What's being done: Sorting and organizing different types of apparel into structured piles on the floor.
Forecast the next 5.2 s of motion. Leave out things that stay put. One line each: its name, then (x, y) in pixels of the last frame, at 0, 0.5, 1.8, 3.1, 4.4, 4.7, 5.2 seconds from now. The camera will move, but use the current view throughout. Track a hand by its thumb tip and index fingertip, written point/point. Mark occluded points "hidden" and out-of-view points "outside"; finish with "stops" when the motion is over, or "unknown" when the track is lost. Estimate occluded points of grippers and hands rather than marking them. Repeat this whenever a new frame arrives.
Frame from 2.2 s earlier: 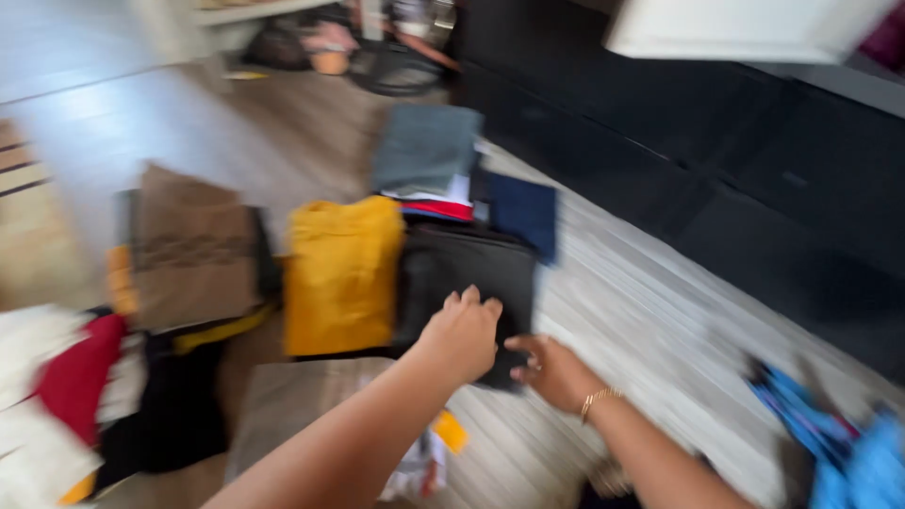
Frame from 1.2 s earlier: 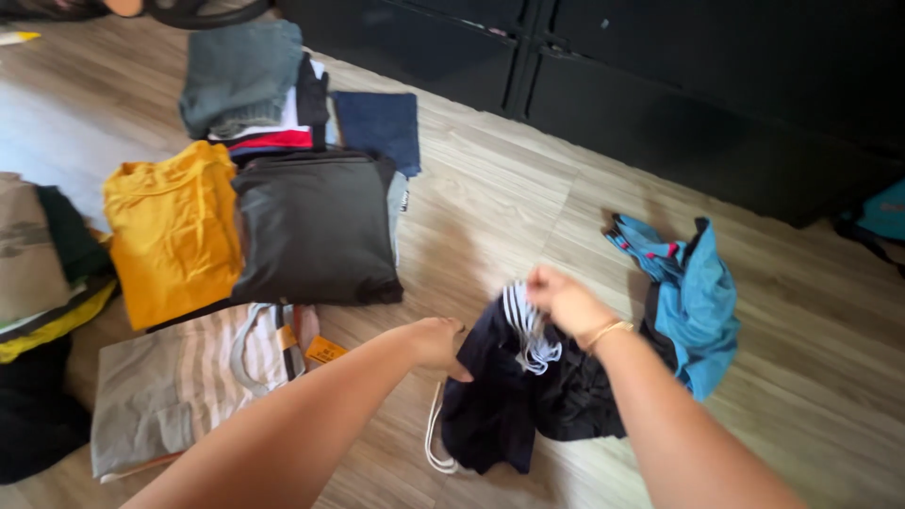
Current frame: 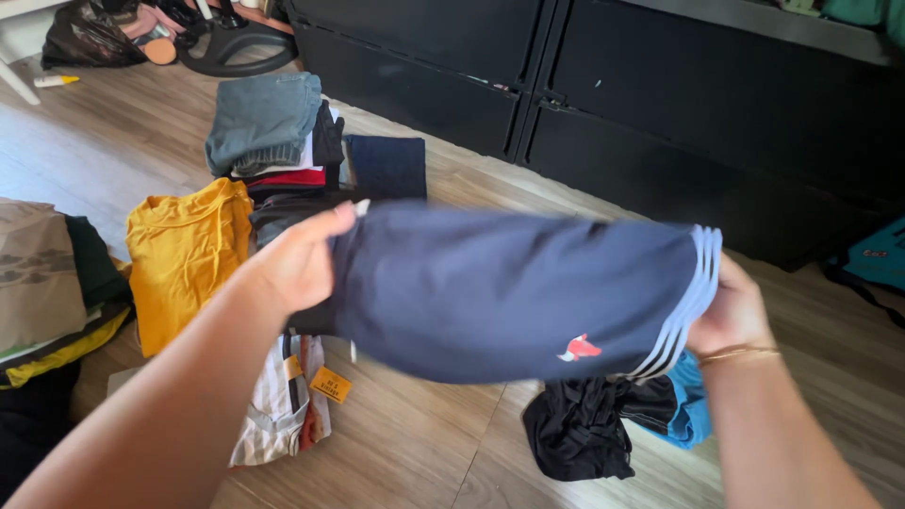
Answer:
navy shorts with white stripes: (516, 294) (464, 303) (427, 278) (66, 271) stops
small black garment: (575, 428) (575, 428) hidden hidden (608, 370) (569, 375) (540, 417)
light blue shorts: (679, 403) (679, 403) (679, 403) (679, 403) (679, 403) (695, 342) (667, 325)
left hand: (371, 231)/(407, 243) (369, 252)/(377, 243) (345, 218)/(389, 238) (120, 187)/(30, 147) (569, 402)/(563, 375) (566, 380)/(552, 358) (524, 386)/(534, 405)
right hand: (703, 242)/(661, 237) (591, 314)/(573, 317) (473, 263)/(456, 266) unknown

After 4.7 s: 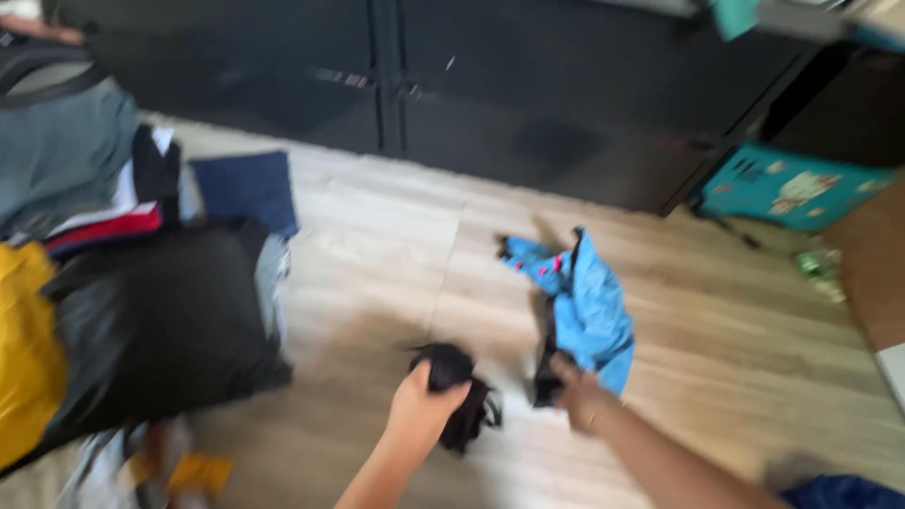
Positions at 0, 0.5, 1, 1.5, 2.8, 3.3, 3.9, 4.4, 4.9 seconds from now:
small black garment: (455, 393) (440, 437) (418, 464) (356, 409) hidden hidden hidden hidden hidden
light blue shorts: (583, 311) (534, 326) (497, 366) (502, 361) outside (329, 323) (419, 327) (464, 381) (425, 402)
left hand: (465, 385)/(449, 363) (429, 395)/(445, 410) (399, 411)/(400, 409) (339, 356)/(349, 362) outside outside/(77, 306) (300, 307)/(310, 262) (306, 302)/(309, 292) (432, 346)/(392, 329)
right hand: (571, 413)/(553, 403) (464, 433)/(446, 426) (583, 416)/(537, 379) (531, 443)/(504, 430) outside (432, 214)/(428, 200) (565, 346)/(559, 327) (589, 280)/(583, 275) (560, 335)/(554, 338)

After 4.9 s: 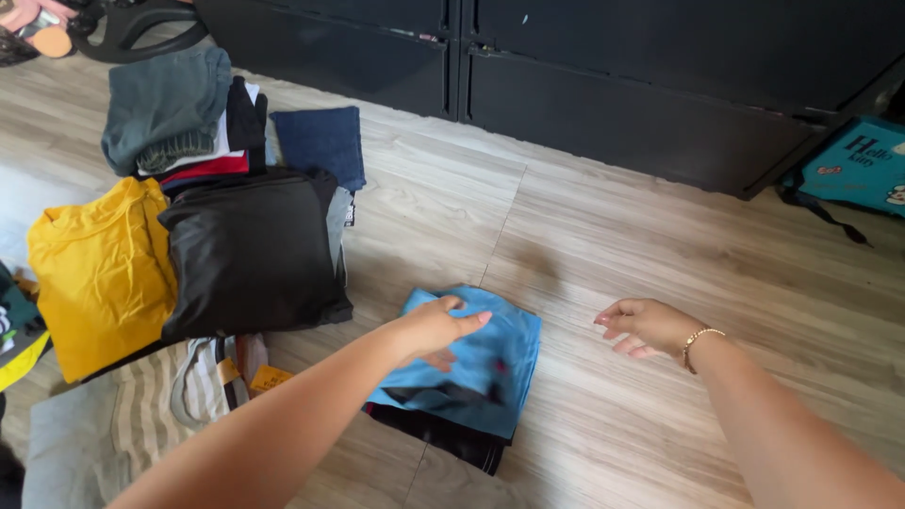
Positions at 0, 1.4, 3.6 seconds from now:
light blue shorts: (464, 370) (200, 277) (419, 292)
left hand: (475, 318)/(439, 297) (61, 236)/(71, 217) (391, 299)/(373, 257)
right hand: (607, 322)/(600, 325) (283, 215)/(263, 217) (504, 348)/(483, 346)

